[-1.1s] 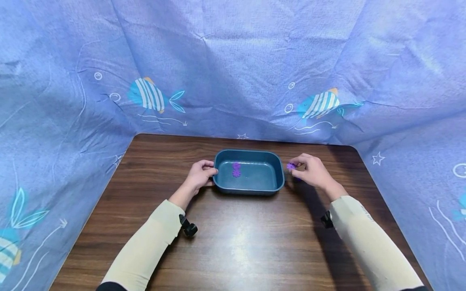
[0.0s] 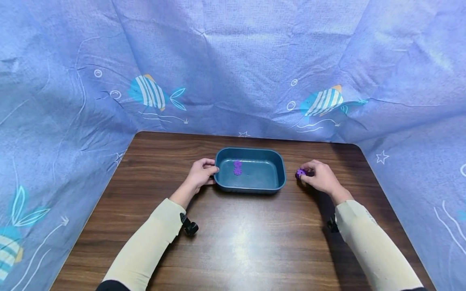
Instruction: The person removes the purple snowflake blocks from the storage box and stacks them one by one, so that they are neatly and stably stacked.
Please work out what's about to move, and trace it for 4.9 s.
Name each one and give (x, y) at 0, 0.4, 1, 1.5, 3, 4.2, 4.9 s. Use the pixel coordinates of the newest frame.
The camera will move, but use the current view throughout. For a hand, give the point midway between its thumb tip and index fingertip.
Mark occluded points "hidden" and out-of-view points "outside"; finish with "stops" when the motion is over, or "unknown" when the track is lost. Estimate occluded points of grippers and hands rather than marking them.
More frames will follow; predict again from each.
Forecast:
right hand: (303, 173) (302, 174) (302, 172) (293, 162) (239, 172) stops

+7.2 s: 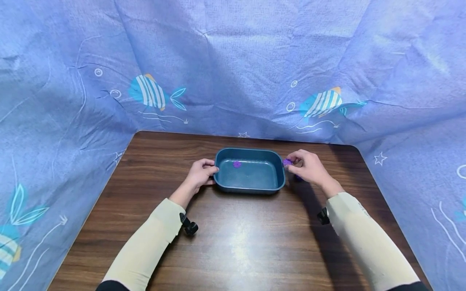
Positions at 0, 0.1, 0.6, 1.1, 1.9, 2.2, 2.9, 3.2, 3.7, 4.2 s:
purple snowflake block: (287, 163) (291, 163) (299, 170) (300, 173) stops
right hand: (289, 164) (292, 164) (301, 170) (303, 174) (301, 175) (301, 174) (303, 166) (293, 161) (269, 157) (248, 161)

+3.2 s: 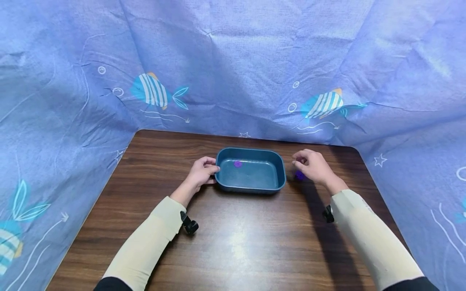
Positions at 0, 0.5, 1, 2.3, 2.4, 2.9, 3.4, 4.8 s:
right hand: (294, 161) (270, 157) (250, 160) (240, 168) (240, 169) (239, 168) (239, 168) (243, 167)

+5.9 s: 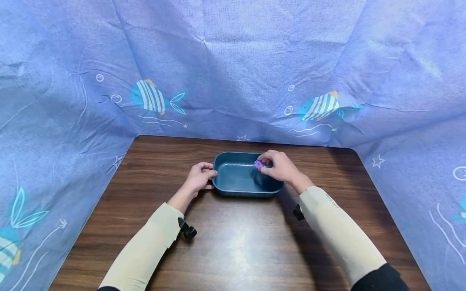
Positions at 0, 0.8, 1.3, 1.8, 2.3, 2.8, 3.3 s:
purple snowflake block: (258, 164) (279, 162) (290, 167) (298, 171) (299, 176) stops
right hand: (259, 165) (280, 164) (293, 168) (301, 172) (303, 177) stops

